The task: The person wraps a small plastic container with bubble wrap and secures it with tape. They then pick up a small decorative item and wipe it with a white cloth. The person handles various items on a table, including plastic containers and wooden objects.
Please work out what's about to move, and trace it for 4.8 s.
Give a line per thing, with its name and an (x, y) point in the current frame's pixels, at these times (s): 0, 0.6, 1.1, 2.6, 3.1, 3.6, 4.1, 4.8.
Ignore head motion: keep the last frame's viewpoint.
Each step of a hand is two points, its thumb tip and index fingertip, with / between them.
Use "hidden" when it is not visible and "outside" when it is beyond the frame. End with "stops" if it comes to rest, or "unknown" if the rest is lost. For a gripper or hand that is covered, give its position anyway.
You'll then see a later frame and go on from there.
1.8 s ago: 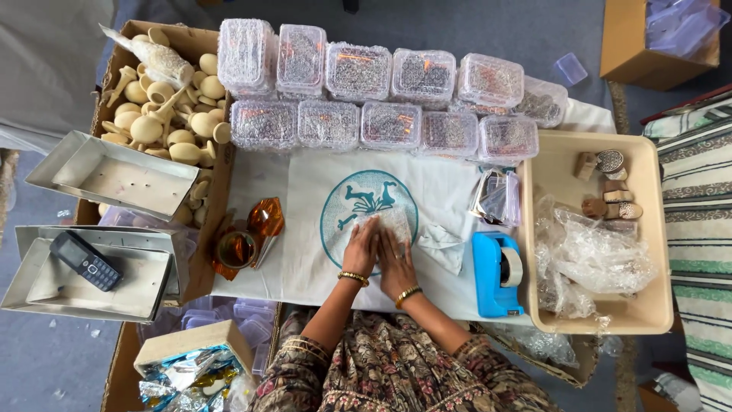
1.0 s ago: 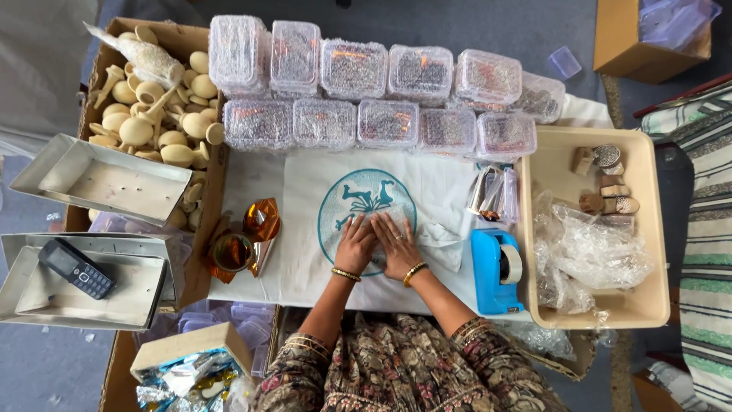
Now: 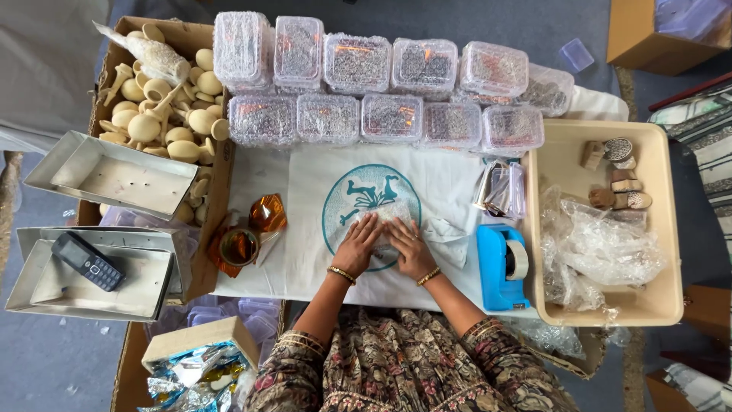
left hand: (371, 247)/(382, 220) (368, 244)/(382, 222) (369, 234)/(377, 214) (385, 231)/(364, 216) (385, 251)/(386, 216) (384, 242)/(388, 212) (395, 250)/(395, 212) (391, 252)/(391, 216)
right hand: (402, 251)/(383, 234) (384, 253)/(384, 230) (391, 224)/(382, 214) (389, 217)/(402, 207) (386, 211)/(385, 205) (408, 241)/(401, 224) (568, 301)/(569, 297) (513, 252)/(510, 246)

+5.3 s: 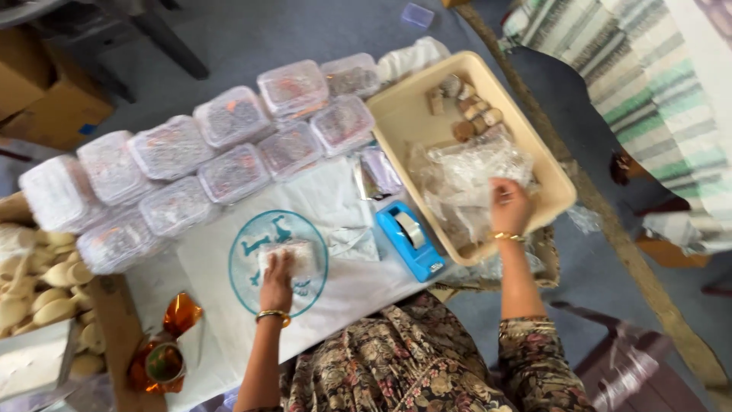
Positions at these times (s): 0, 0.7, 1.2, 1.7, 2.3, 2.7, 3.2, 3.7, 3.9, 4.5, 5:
strip of clear tape: hidden hidden hidden (433, 258) (429, 257) (450, 267) (449, 271) (352, 269) (320, 255) (300, 249) (298, 253)
left hand: (290, 274)/(287, 249) (283, 277)/(282, 251) (286, 273)/(288, 251) (287, 273)/(289, 248) (286, 273)/(290, 249) (284, 273)/(289, 249) (288, 273)/(292, 251) (288, 282)/(289, 257) (294, 281)/(294, 261) (290, 281)/(285, 261) (296, 282)/(295, 261)
right hand: (495, 186)/(493, 181) (521, 218)/(524, 208) (474, 207)/(471, 208) (432, 258)/(433, 258) (435, 267)/(436, 263) (442, 273)/(454, 264) (449, 277)/(462, 269) (356, 274)/(353, 271) (321, 259)/(318, 255) (305, 256)/(306, 246) (305, 254)/(308, 250)

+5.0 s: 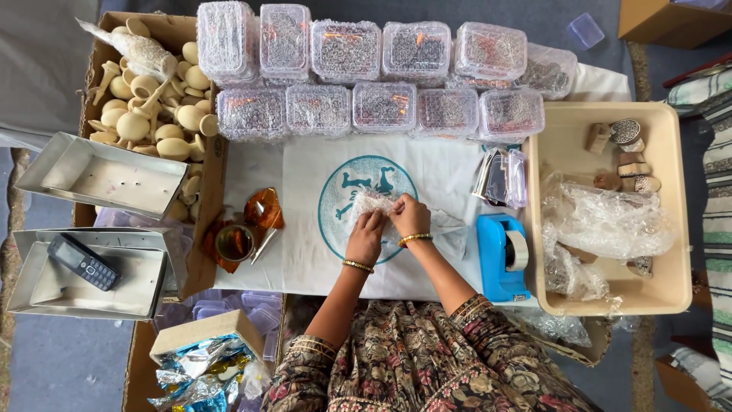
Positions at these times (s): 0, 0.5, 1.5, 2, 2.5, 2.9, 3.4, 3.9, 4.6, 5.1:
small plastic container in bubble wrap: (375, 209) (379, 212) (382, 213) (387, 222) (386, 228) (387, 227) (442, 183) (586, 65) (571, 48) (566, 45)
left hand: (376, 232)/(385, 213) (381, 231)/(385, 215) (382, 241)/(385, 211) (378, 214)/(381, 215) (370, 207)/(377, 205) (376, 223)/(369, 199) (371, 246)/(358, 214) (373, 267)/(365, 222) (379, 269)/(367, 223) (379, 269)/(367, 222)
right hand: (392, 210)/(397, 208) (398, 207)/(414, 181) (397, 237)/(392, 209) (391, 224)/(389, 207) (397, 227)/(395, 218) (402, 227)/(399, 221) (455, 187)/(457, 180) (578, 80)/(619, 73) (574, 51)/(582, 61) (573, 52)/(573, 64)

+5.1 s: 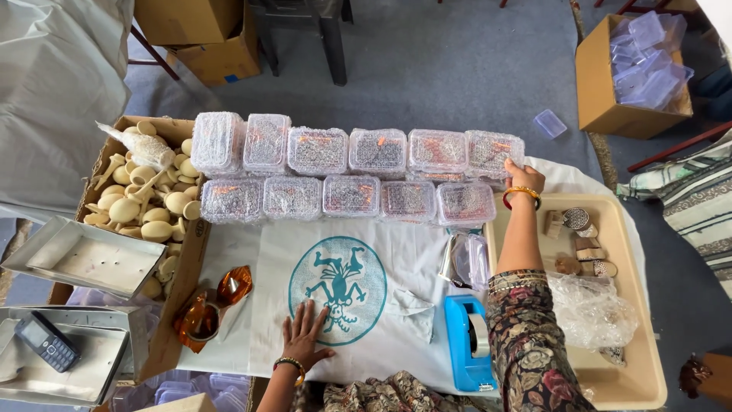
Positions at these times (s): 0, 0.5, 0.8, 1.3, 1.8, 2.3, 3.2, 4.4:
left hand: (335, 358)/(326, 308) (335, 355)/(327, 306) (336, 352)/(327, 304) (335, 349)/(326, 301) (333, 348)/(325, 301) (324, 318)/(322, 287) (303, 159)/(330, 123) (359, 159)/(387, 134)
right hand: (507, 158)/(509, 167) (501, 159)/(534, 140) (492, 168)/(513, 147) (452, 212)/(476, 188) (411, 246)/(419, 228) (365, 342)/(354, 301) (361, 358)/(353, 302) (360, 356)/(351, 298)

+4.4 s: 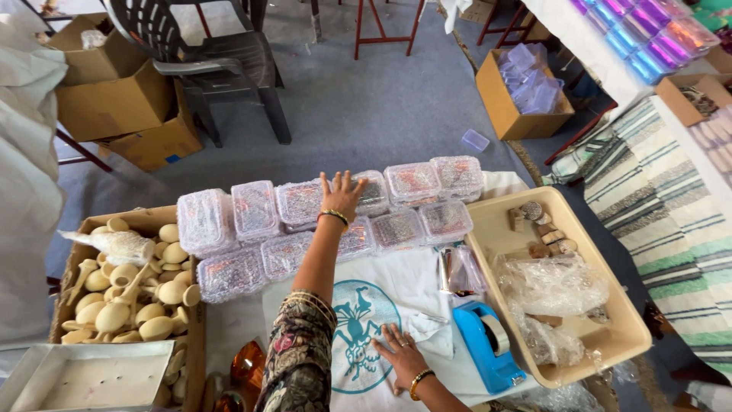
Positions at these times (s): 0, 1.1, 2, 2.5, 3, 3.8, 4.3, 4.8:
left hand: (347, 203)/(368, 175) (358, 318)/(342, 288) (217, 309)/(239, 306) (215, 291)/(240, 267) (216, 291)/(243, 275) (253, 321)/(255, 330) (259, 341)/(258, 345) (280, 339)/(275, 345)
right hand: (397, 394)/(371, 339) (399, 390)/(373, 337) (365, 253)/(364, 259) (364, 224)/(350, 234) (372, 231)/(370, 249) (397, 247)/(400, 246) (424, 239)/(428, 233) (421, 240)/(425, 229)

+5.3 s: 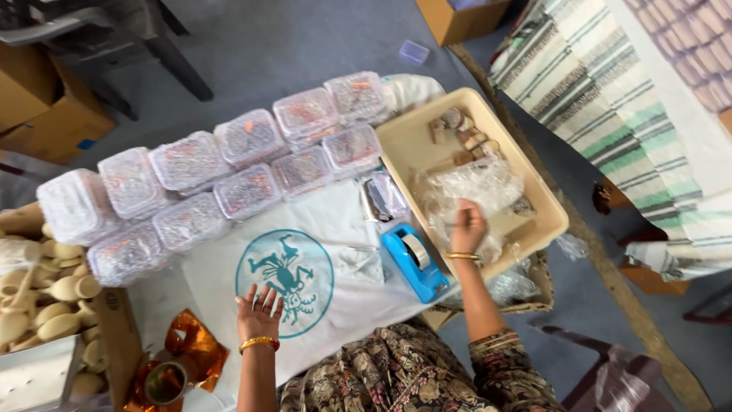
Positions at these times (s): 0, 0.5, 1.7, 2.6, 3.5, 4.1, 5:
small white cloth: (361, 262) (361, 262) (361, 262) (361, 262) (361, 262) (361, 262) (304, 281)
carved wooden printing block: (475, 235) (475, 235) (380, 295) (297, 305) (285, 266) (288, 279) (286, 278)
small carved wooden printing block: (523, 207) (523, 207) (523, 207) (539, 209) (308, 257) (305, 283) (312, 289)
left hand: (235, 298)/(252, 288) (280, 289)/(288, 293) (380, 282)/(395, 278) (307, 308)/(293, 301) (293, 272)/(278, 258) (298, 301)/(276, 275) (322, 293)/(314, 282)
right hand: (464, 207)/(460, 201) (492, 231)/(490, 228) (432, 251)/(432, 227) (540, 219)/(547, 201) (315, 262)/(300, 257) (312, 295)/(294, 268) (311, 286)/(295, 273)

